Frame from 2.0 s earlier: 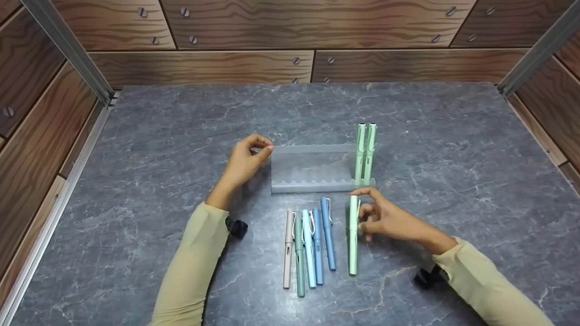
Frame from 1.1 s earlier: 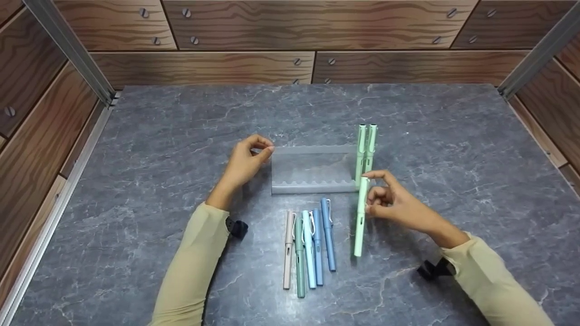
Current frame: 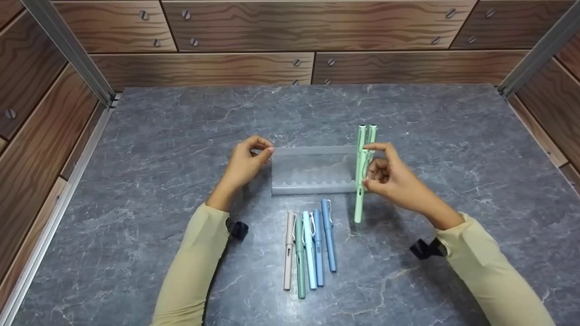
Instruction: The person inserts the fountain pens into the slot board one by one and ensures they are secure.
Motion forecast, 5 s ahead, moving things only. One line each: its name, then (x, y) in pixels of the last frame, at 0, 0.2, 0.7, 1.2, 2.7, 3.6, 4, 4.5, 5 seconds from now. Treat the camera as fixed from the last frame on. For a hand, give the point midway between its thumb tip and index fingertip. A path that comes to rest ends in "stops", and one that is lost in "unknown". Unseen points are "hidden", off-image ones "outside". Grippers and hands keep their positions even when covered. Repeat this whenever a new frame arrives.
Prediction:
light green fountain pen: (361, 187) (359, 181) (356, 171) (357, 160) (351, 158) stops
right hand: (371, 171) (369, 166) (367, 157) (370, 149) (360, 149) (359, 148) stops

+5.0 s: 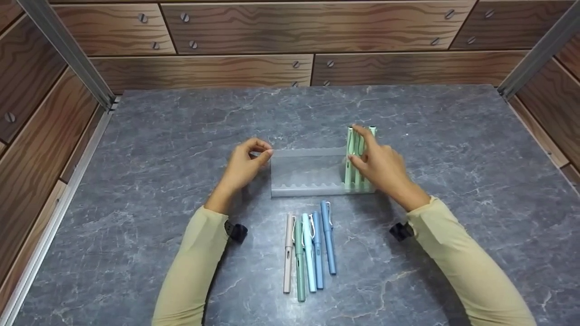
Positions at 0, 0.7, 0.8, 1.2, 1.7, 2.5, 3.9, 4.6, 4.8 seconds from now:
right hand: (357, 147) (351, 161) (347, 166) (339, 182) (336, 194) (332, 216) (328, 216) stops

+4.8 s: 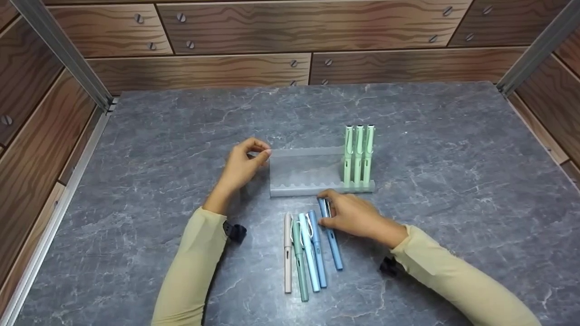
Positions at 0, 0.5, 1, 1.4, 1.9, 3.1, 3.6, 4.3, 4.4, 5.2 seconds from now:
blue fountain pen: (331, 235) (333, 234) (339, 226) (340, 214) (343, 194) (343, 159) (342, 153) (341, 155) (341, 155) (337, 160)
right hand: (326, 212) (326, 212) (331, 203) (334, 191) (340, 169) (346, 138) (346, 134) (345, 137) (344, 138) (340, 145)

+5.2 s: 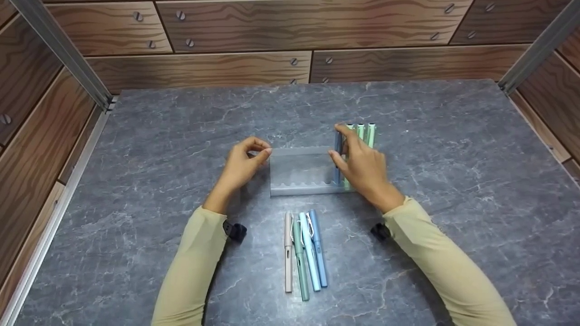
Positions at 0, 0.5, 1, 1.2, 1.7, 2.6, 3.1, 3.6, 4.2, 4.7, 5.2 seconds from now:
right hand: (340, 144) (341, 145) (343, 146) (343, 145) (344, 145) (331, 170) (325, 195) (321, 214) (318, 222) (316, 226) (318, 227)

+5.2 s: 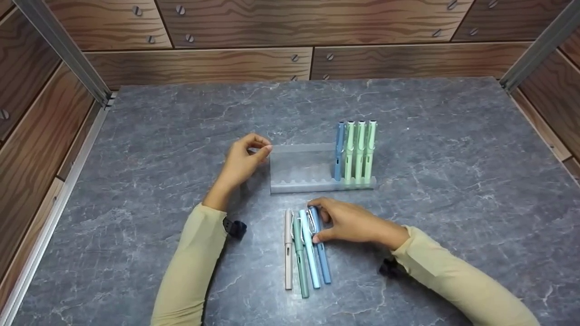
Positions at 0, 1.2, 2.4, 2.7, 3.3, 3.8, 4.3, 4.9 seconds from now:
blue fountain pen: (321, 245) (326, 245) (327, 228) (328, 219) (331, 200) (334, 179) (336, 164) (334, 155)
right hand: (318, 224) (319, 224) (324, 207) (327, 199) (333, 182) (340, 163) (345, 149) (344, 143)

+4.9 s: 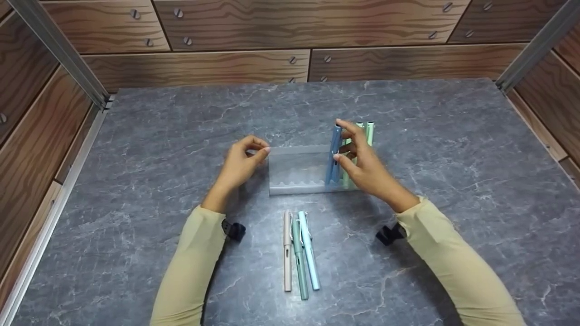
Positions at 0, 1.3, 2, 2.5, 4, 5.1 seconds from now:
right hand: (342, 145) (339, 151) (338, 151) (335, 148) (335, 142) (326, 177)

